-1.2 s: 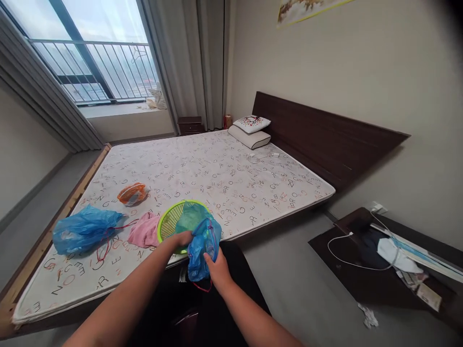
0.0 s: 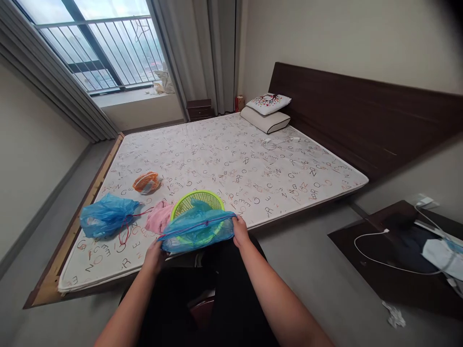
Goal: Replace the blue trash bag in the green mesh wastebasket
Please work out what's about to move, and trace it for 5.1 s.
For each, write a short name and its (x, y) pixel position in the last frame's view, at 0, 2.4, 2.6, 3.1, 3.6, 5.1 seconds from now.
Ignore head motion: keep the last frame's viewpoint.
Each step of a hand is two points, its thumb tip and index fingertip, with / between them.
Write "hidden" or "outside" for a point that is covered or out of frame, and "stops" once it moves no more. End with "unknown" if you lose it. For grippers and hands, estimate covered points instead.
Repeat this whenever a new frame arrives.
empty blue trash bag: (198, 232) (185, 288) (186, 288) (187, 286) (186, 272) (186, 255)
green mesh wastebasket: (198, 214) (186, 287) (187, 287) (189, 283) (187, 271) (186, 253)
right hand: (232, 216)/(230, 215) (208, 239)/(212, 245) (207, 239)/(214, 247) (210, 233)/(211, 241) (228, 220)/(215, 227) (212, 233)/(213, 226)

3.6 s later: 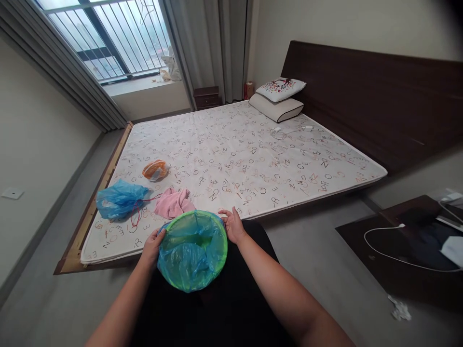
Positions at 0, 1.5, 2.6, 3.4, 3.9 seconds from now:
empty blue trash bag: (192, 253) (192, 237) (204, 215) (206, 221) hidden
green mesh wastebasket: (192, 251) (191, 235) (204, 216) (207, 221) hidden
left hand: (169, 230)/(169, 230) (200, 222)/(198, 212) (179, 215)/(180, 210) (169, 226)/(174, 223) unknown
right hand: (233, 207)/(220, 213) (217, 218)/(218, 213) (225, 212)/(226, 207) (228, 221)/(229, 212) (192, 191)/(203, 171)

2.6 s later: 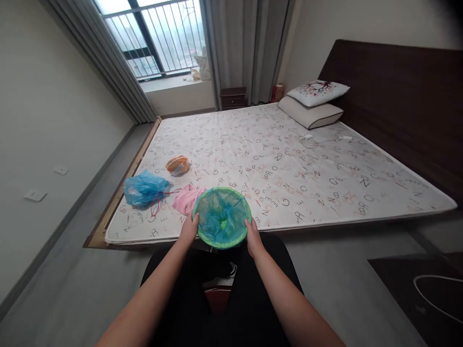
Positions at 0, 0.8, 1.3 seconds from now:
left hand: (197, 213)/(198, 208) (187, 223)/(191, 220) unknown
right hand: (245, 219)/(245, 213) (246, 228)/(247, 218) (215, 192)/(227, 173)

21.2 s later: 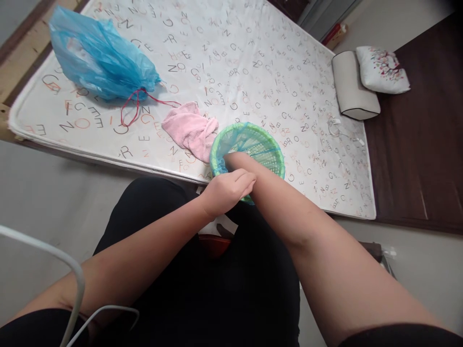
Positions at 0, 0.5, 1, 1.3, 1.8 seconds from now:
empty blue trash bag: hidden (252, 161) (250, 166) (250, 172) (227, 184)
green mesh wastebasket: (248, 161) (248, 161) (249, 167) (249, 172) (227, 184)
orange plastic wrapper: hidden hidden (244, 169) (246, 173) (235, 173)
left hand: (253, 183)/(255, 181) (233, 165)/(235, 166) (221, 160)/(219, 160) (218, 162)/(216, 164) (196, 171)/(186, 163)

